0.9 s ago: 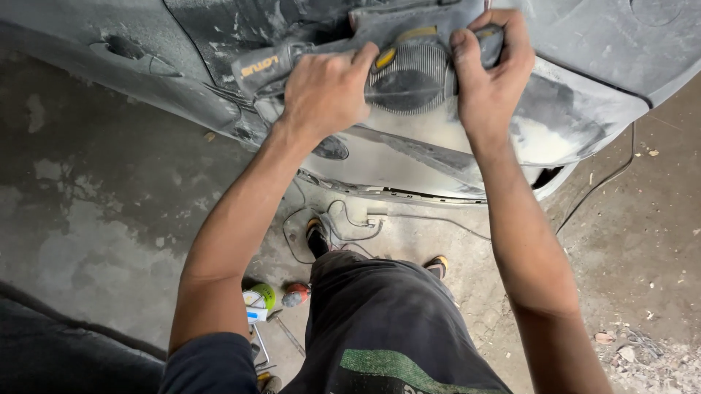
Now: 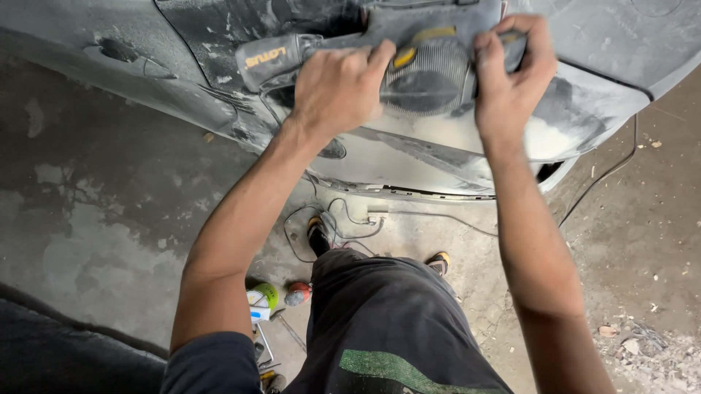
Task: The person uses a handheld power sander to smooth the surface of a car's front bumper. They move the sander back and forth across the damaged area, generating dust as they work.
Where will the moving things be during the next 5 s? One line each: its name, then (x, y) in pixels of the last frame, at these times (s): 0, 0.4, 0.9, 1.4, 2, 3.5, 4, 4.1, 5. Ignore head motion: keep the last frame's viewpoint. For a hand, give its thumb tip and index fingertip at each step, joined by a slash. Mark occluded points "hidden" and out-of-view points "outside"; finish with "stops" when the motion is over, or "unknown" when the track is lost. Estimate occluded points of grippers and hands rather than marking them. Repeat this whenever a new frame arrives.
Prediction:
gray Lotus power sander: (407, 62) (416, 121) (446, 47) (437, 130) (444, 95) (400, 60) (392, 158) (392, 150) (376, 158)
left hand: (367, 80)/(384, 52) (391, 132)/(393, 123) (409, 67)/(418, 40) (408, 144)/(420, 122) (411, 116)/(428, 85) (364, 86)/(382, 53) (360, 169)/(377, 154) (362, 160)/(374, 150) (346, 166)/(365, 151)
right hand: (486, 42)/(494, 38) (481, 112)/(488, 108) (529, 17)/(531, 20) (503, 121)/(510, 117) (521, 78)/(527, 79) (480, 43)/(489, 47) (444, 164)/(451, 167) (446, 157)/(452, 159) (428, 160)/(435, 159)

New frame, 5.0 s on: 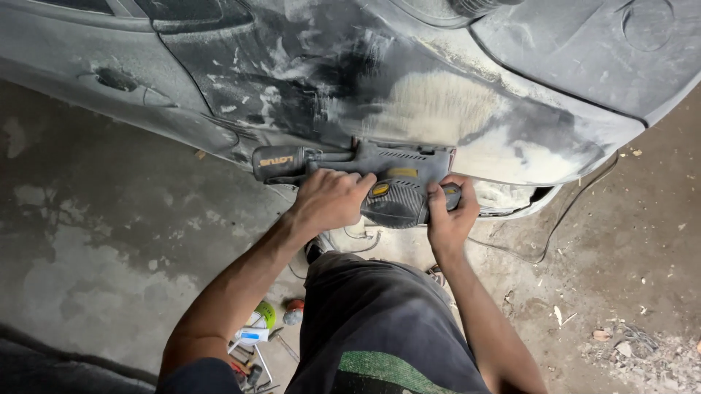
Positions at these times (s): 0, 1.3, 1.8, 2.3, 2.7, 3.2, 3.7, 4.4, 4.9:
gray Lotus power sander: (383, 181) (387, 172) (383, 179) (379, 168) (373, 169) (366, 161) (381, 155) (404, 176) (405, 177)
left hand: (353, 188)/(371, 173) (355, 183)/(376, 163) (351, 185)/(368, 174) (349, 185)/(368, 165) (341, 180)/(361, 162) (335, 178)/(356, 158) (347, 171)/(366, 155) (377, 183)/(391, 168) (376, 185)/(388, 175)
right hand: (436, 183)/(442, 182) (442, 175)/(447, 178) (436, 184)/(441, 184) (431, 175)/(438, 174) (420, 173)/(429, 173) (413, 167)/(421, 167) (429, 165)/(436, 165) (457, 183)/(464, 184) (458, 186)/(466, 186)

